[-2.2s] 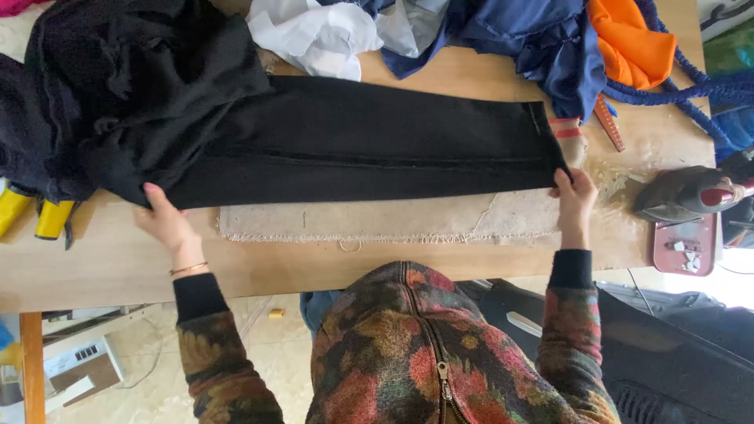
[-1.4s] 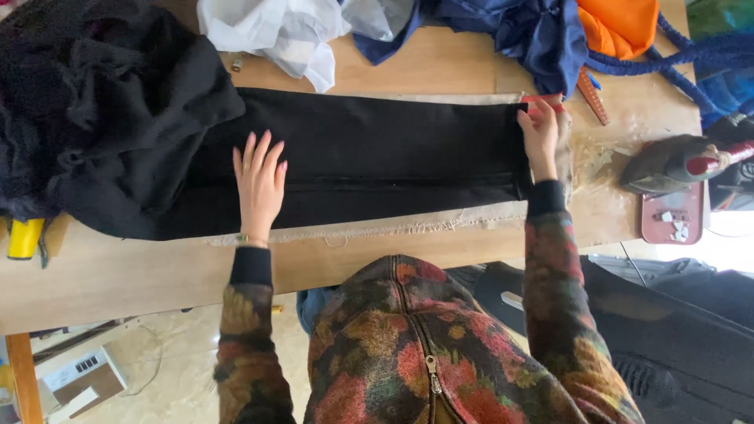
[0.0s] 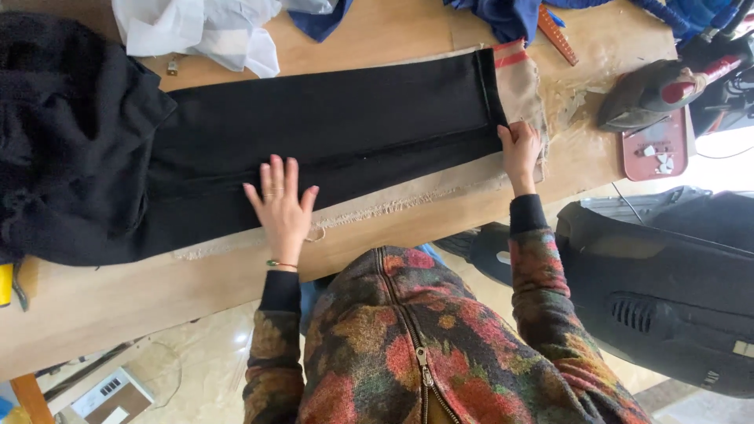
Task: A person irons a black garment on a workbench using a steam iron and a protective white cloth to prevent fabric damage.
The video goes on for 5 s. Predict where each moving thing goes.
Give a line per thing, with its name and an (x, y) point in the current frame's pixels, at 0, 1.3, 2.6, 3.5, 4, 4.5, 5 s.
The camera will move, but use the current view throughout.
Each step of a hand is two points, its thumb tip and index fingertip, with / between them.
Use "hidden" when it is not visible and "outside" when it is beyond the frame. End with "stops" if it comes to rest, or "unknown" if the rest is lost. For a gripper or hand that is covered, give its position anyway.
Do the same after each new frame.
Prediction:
black trousers: (271, 153) (264, 151) (259, 151) (257, 149) (238, 153) (250, 153) (250, 153)
white pressing cloth: (200, 28) (200, 28) (200, 28) (200, 28) (200, 28) (193, 31) (371, 2)
left hand: (315, 187)/(293, 159) (124, 154)/(117, 160) (132, 218)/(128, 225) (194, 191)/(158, 174) (290, 199)/(253, 185) (360, 219)/(348, 196) (364, 183)/(338, 155)
right hand: (498, 126)/(509, 132) (507, 80)/(508, 77) (501, 108)/(510, 116) (456, 151)/(466, 116) (444, 140)/(453, 110) (271, 2)/outside outside

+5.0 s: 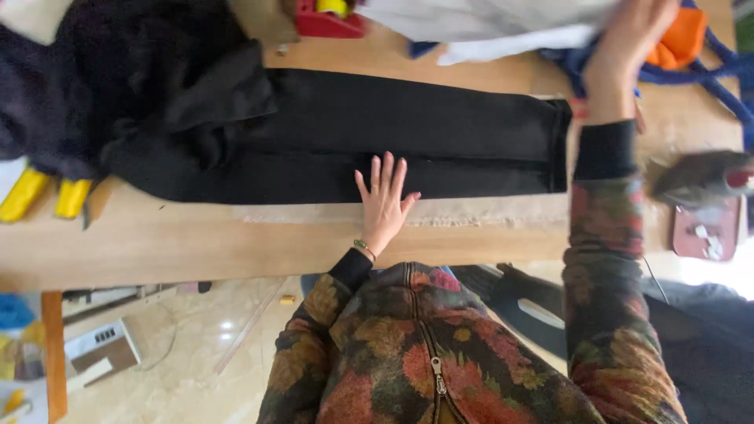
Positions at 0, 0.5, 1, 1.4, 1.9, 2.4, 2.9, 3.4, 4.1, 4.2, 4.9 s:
white pressing cloth: (501, 24) outside (629, 155) (588, 154) (646, 175) (577, 262) (510, 178) (500, 174) (501, 175) (495, 171) (507, 175)
left hand: (419, 192)/(404, 160) (508, 206)/(516, 169) (537, 202)/(537, 188) (499, 181)/(496, 152) (527, 173)/(547, 169) (455, 235)/(463, 225) (428, 137)/(430, 117) (469, 207)/(469, 165) (511, 202)/(506, 165) stops
right hand: (529, 4)/(533, 15) (643, 89)/(649, 96) (572, 137)/(567, 113) (558, 215)/(573, 185) (730, 235)/(737, 228) (660, 225)/(661, 219) (568, 98)/(578, 101) (496, 194)/(504, 161) (523, 206)/(533, 176) (536, 207)/(549, 177) (744, 188)/outside

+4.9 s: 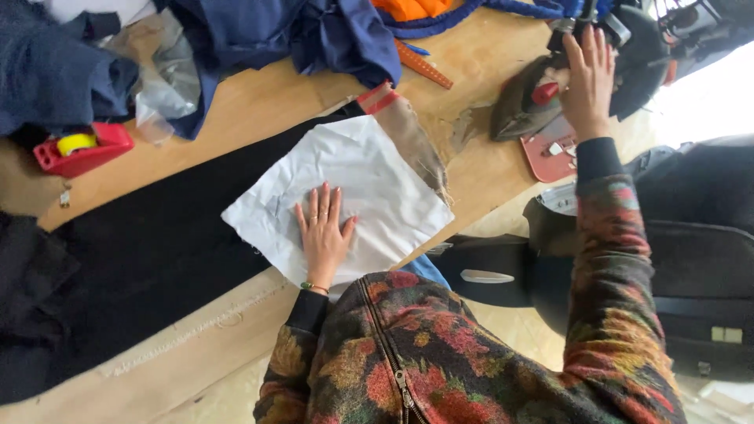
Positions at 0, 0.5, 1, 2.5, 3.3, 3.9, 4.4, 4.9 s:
white pressing cloth: (339, 200) (333, 202) (328, 208) (328, 208) (328, 208) (331, 205) (261, 236) (179, 280)
steam iron with red handle: (542, 94) (467, 147) (359, 183) (279, 218) (343, 181) (349, 180) (291, 215) (191, 258)
left hand: (357, 217)/(338, 187) (352, 215)/(334, 188) (281, 229)/(250, 214) (181, 276)/(163, 268) (187, 271)/(165, 268) (242, 207)/(234, 214) (169, 250)/(164, 253) (98, 295)/(91, 294)
right hand: (574, 87)/(567, 34) (456, 147)/(466, 106) (358, 185)/(373, 162) (268, 223)/(280, 196) (339, 188)/(342, 158) (346, 188)/(356, 159) (286, 222)/(297, 191) (179, 264)/(187, 233)

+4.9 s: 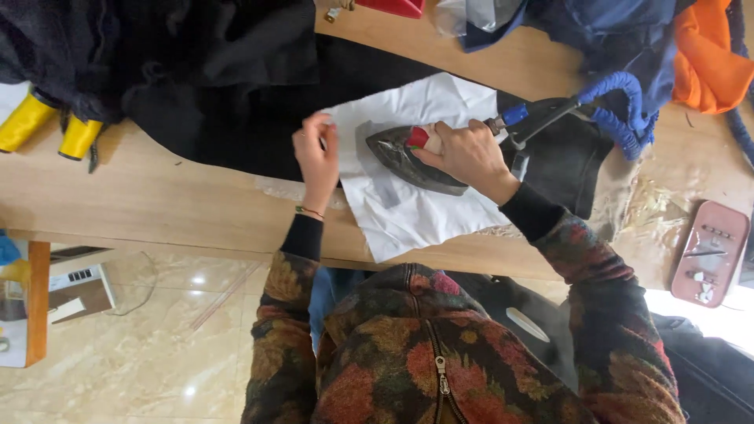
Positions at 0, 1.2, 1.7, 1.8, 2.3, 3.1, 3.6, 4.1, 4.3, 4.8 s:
black trousers: (324, 94) (324, 94) (324, 94) (324, 94) (324, 94) (319, 92) (314, 93) (307, 94) stops
white pressing cloth: (412, 167) (403, 159) (401, 158) (382, 154) (368, 156) stops
steam iron with red handle: (426, 157) (404, 155) (421, 161) (409, 162) (352, 146) (382, 158) stops
left hand: (332, 126)/(330, 121) (281, 125)/(279, 119) (324, 119)/(316, 124) (301, 118)/(296, 124) (250, 109)/(250, 112) (276, 131)/(281, 123) (285, 130)/(283, 119) (268, 117)/(238, 113) (271, 117)/(237, 111) (283, 108)/(240, 114)
right hand: (416, 153)/(441, 135) (391, 153)/(415, 136) (409, 161)/(437, 144) (398, 164)/(425, 143) (329, 141)/(358, 126) (339, 29)/(337, 25) (314, 18)/(306, 23) (309, 28)/(309, 13) (309, 27)/(308, 24) (343, 27)/(326, 13)

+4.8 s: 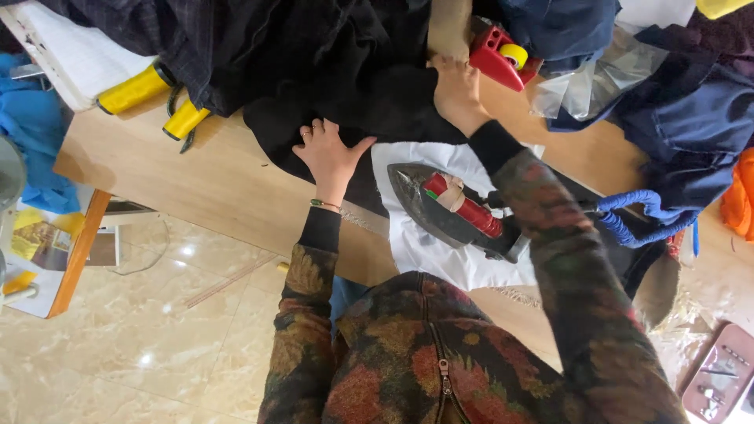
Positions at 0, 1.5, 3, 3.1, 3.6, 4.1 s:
steam iron with red handle: (454, 208) (400, 175) (458, 214) (460, 215) (500, 286) (711, 376)
left hand: (375, 137)/(333, 131) (322, 149)/(316, 143) (399, 213)/(396, 206) (402, 216)/(400, 209) (432, 229)/(429, 220) (524, 268)/(521, 261)
right hand: (447, 77)/(434, 60) (386, 164)/(411, 150) (447, 214)/(470, 201) (447, 218)/(471, 202) (497, 303)/(511, 263) outside

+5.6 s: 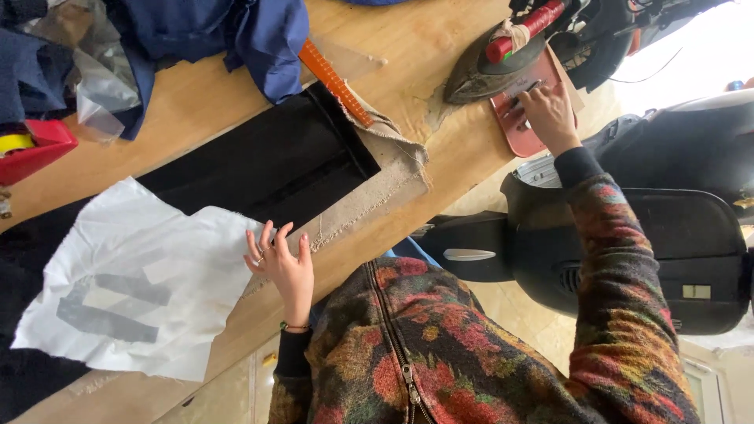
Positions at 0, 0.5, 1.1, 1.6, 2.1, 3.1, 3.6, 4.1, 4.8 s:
black trousers: (165, 188) (165, 188) (165, 188) (165, 188) (165, 188) (94, 263) (139, 285) (154, 279) (146, 273)
white pressing cloth: (135, 283) (138, 284) (223, 289) hidden hidden hidden hidden hidden hidden
left hand: (305, 238)/(291, 227) (249, 274)/(225, 269) (307, 311)/(297, 293) (176, 338)/(143, 332) (174, 293)/(133, 276) outside outside (3, 330)/outside outside
right hand: (524, 100)/(523, 98) (547, 112)/(544, 108) (288, 286)/(272, 284) (206, 158)/(170, 136) (301, 225)/(277, 204) (380, 48)/(380, 39) (349, 115)/(342, 105) (358, 109)/(359, 103) (350, 93)/(353, 99)

